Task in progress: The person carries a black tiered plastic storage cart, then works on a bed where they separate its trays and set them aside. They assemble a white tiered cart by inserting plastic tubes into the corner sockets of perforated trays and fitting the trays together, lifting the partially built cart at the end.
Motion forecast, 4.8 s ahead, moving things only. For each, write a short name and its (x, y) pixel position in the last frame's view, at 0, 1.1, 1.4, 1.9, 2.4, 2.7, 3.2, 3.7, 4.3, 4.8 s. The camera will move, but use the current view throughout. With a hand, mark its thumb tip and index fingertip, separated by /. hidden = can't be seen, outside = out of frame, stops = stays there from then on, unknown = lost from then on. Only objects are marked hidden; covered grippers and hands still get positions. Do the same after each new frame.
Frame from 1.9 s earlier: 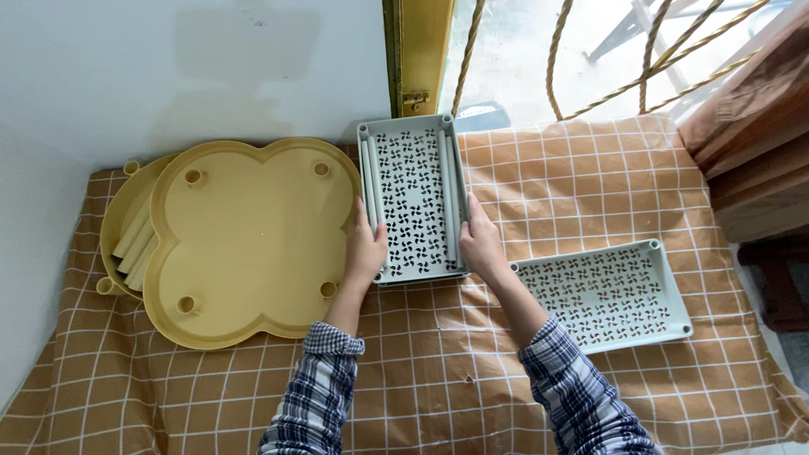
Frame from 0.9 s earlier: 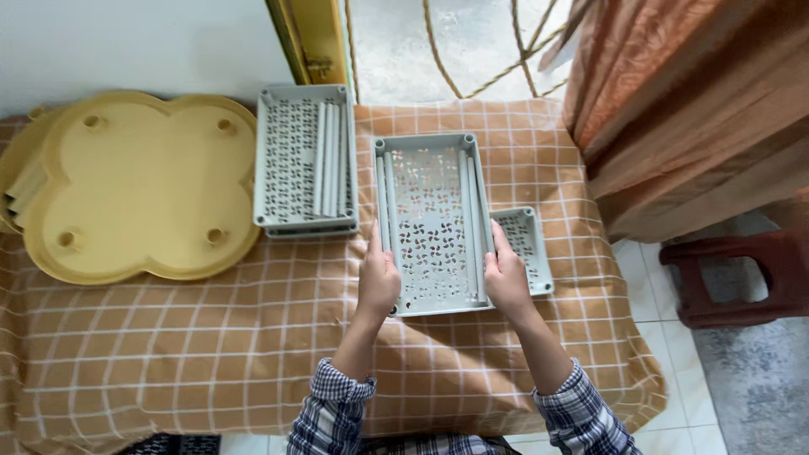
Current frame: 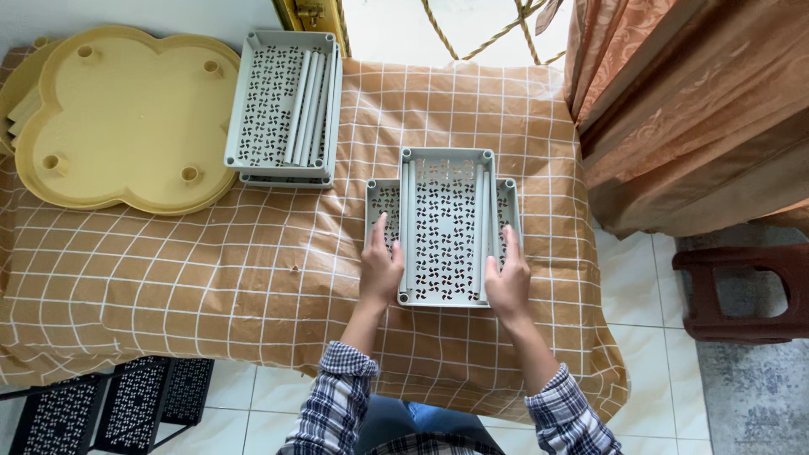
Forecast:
white plastic tube: (411, 225) (419, 215) (429, 205) (479, 312) (477, 303) (466, 261) (449, 256) (400, 241) (359, 249) (355, 249)
left hand: (398, 233)/(383, 201) (405, 245)/(406, 228) (389, 236)/(376, 214) (399, 260)/(393, 241) (404, 260)/(396, 234) (406, 261)/(397, 233) (405, 263)/(398, 234) (406, 261)/(399, 231) (407, 261)/(402, 232) (397, 256)/(396, 229)
right hand: (489, 248)/(507, 212) (419, 249)/(428, 255) (435, 242)/(431, 236) (437, 274)/(440, 266) (438, 274)/(442, 268) (432, 256)/(440, 255) (419, 255)/(427, 253) (401, 252)/(405, 246) (389, 191)/(404, 227) (400, 201)/(395, 213)

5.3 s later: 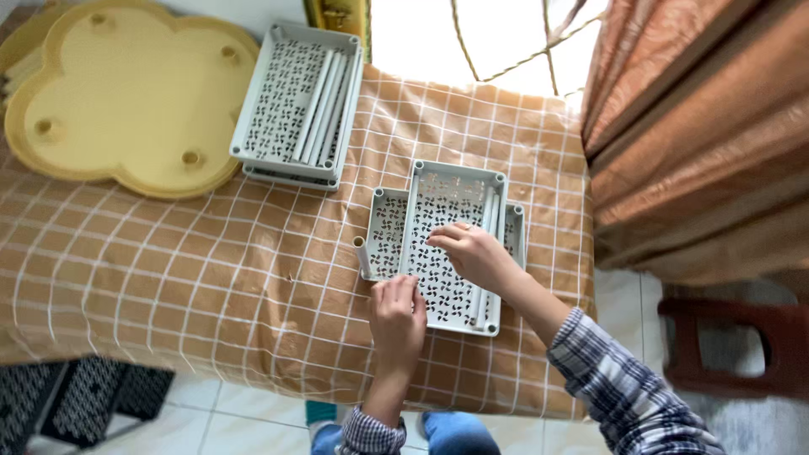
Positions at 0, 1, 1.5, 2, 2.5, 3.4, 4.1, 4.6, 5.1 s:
white plastic tube: (483, 240) (437, 219) (408, 227) (270, 138) (331, 187) (360, 165) (389, 199) (411, 211) (416, 192)
left hand: (418, 289)/(414, 275) (407, 280)/(403, 259) (398, 238)/(374, 214) (371, 204)/(377, 192) (396, 224)/(395, 212) (399, 219)/(395, 207) (401, 237)/(402, 224) (406, 240)/(412, 223) (452, 211)/(436, 221)
right hand: (444, 250)/(428, 241) (421, 245)/(407, 240) (448, 207)/(444, 192) (374, 224)/(380, 183) (379, 268)/(403, 250) (378, 273)/(404, 258) (375, 278)/(403, 261) (367, 271)/(405, 250) (369, 263)/(405, 250)

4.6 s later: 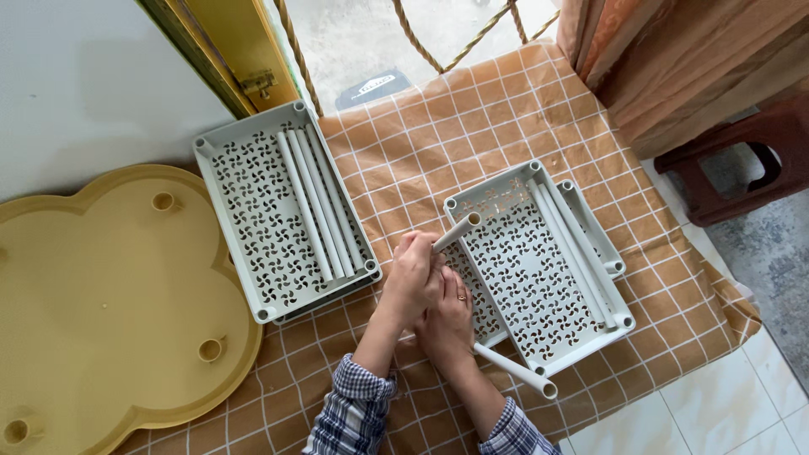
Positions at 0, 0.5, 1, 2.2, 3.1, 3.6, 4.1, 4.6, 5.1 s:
white plastic tube: (453, 235) (462, 222) (435, 203) (427, 234) stops
white plastic tube: hidden hidden hidden (518, 221) (642, 194) (697, 290) (691, 299) (669, 289) (582, 258)
left hand: (441, 254)/(440, 237) (488, 210)/(473, 226) (459, 188)/(445, 210) (499, 244)/(487, 239) (528, 251)/(528, 239) (524, 284)/(527, 267) (520, 289)/(517, 269) stops
right hand: (416, 302)/(439, 261) (414, 295)/(440, 261) (405, 277)/(425, 239) (503, 263)/(506, 255) (588, 235)/(583, 228) (600, 280)/(611, 271) (586, 282)/(600, 275) (570, 279)/(581, 271) (540, 270)/(543, 260)

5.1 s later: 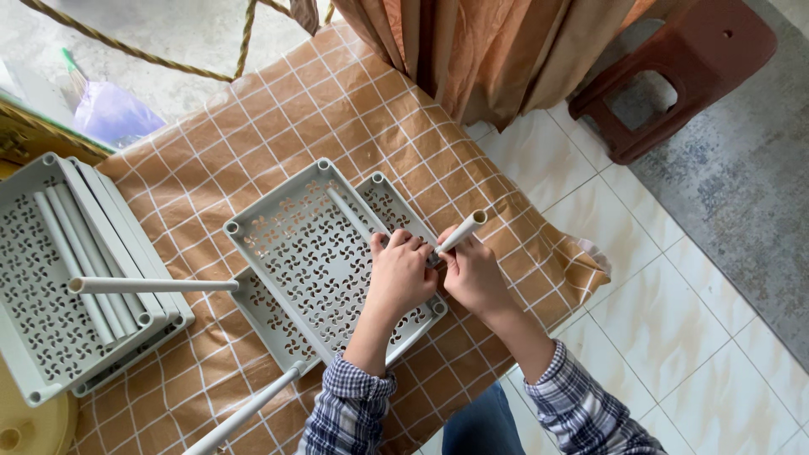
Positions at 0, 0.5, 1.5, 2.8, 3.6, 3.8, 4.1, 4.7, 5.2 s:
white plastic tube: (458, 235) (445, 247) (459, 226) stops
white plastic tube: (354, 219) (354, 219) (354, 219) (366, 133) (379, 69) (369, 72) (360, 91) (360, 93) (368, 110)
left hand: (430, 272)/(428, 255) (428, 271)/(427, 254) (373, 255)/(364, 246) (417, 201)/(366, 180) (377, 198)/(359, 200) (372, 200)/(352, 207) (377, 199)/(364, 207) (384, 200)/(370, 208) (385, 198)/(370, 207)
right hand: (442, 250)/(441, 240) (453, 196)/(458, 231) (434, 284)/(428, 269) (450, 235)/(444, 206) (392, 152)/(385, 139) (371, 156)/(361, 140) (355, 168)/(343, 151) (365, 174)/(356, 159) (371, 184)/(361, 170)

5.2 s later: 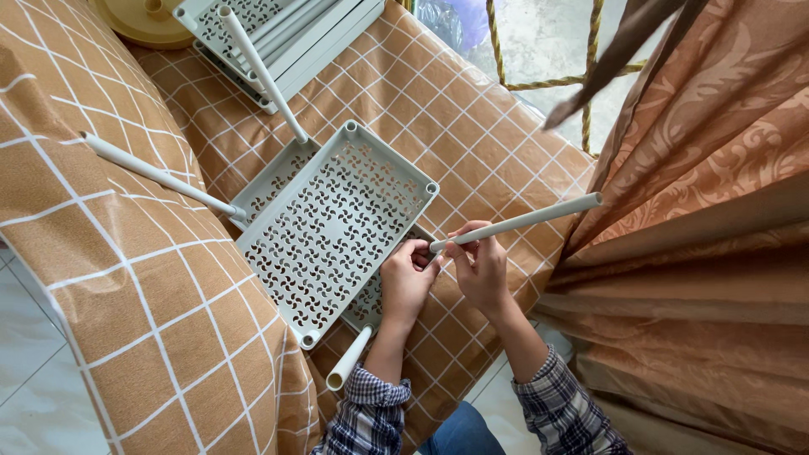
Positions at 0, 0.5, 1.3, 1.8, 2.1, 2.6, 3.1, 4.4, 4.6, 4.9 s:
white perforated tray: (330, 233) (330, 233) (330, 233) (330, 233) (330, 233) (330, 233) (330, 233) (331, 261) (315, 261) (285, 260)
white plastic tube: (516, 222) (452, 232) (457, 233) (448, 243) (448, 243) (448, 243) (448, 243) (448, 243) (448, 243) hidden
brown checkered tablecloth: (171, 240) (171, 240) (171, 240) (171, 240) (123, 161) (171, 175) (175, 175) (22, 154) stops
left hand: (442, 258)/(430, 245) (438, 261)/(432, 247) (448, 248)/(437, 233) (462, 362)/(457, 349) (346, 263)/(355, 223) (296, 296)/(303, 281) (300, 290)/(306, 260) (348, 238)/(380, 189) (339, 236)/(370, 179) (309, 186)/(313, 86)
right hand: (450, 242)/(462, 229) (439, 243)/(439, 236) (441, 204)/(453, 235) (526, 293)/(551, 270) (335, 320)/(371, 281) (286, 353)/(274, 322) (312, 360)/(315, 326) (421, 307)/(459, 268) (442, 323)/(488, 291) (494, 338)/(539, 283)

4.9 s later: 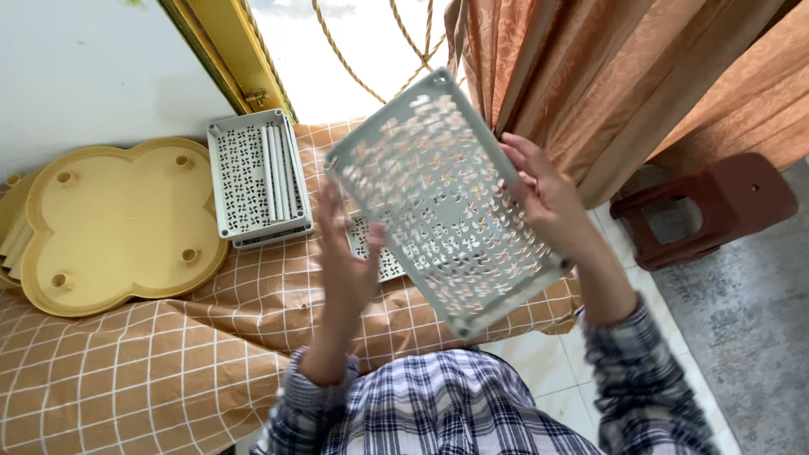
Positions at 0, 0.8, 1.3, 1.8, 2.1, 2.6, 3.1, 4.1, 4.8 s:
white perforated tray: (447, 206) (405, 208) (432, 176) (428, 209) (433, 208) (451, 165) (422, 190) (433, 184) (438, 181)
left hand: (379, 222)/(325, 183) (291, 216)/(301, 205) (295, 225)/(299, 192) (326, 233)/(320, 236) (330, 236)/(323, 236) (306, 201)/(302, 161) (324, 218)/(311, 188) (375, 280)/(367, 253) (388, 264)/(382, 252)
right hand: (517, 183)/(506, 139) (540, 189)/(530, 166) (535, 183)/(544, 168) (529, 185)/(517, 189) (537, 189)/(526, 187) (557, 155)/(564, 125) (511, 190)/(511, 169) (394, 268)/(375, 237) (408, 258)/(388, 237)

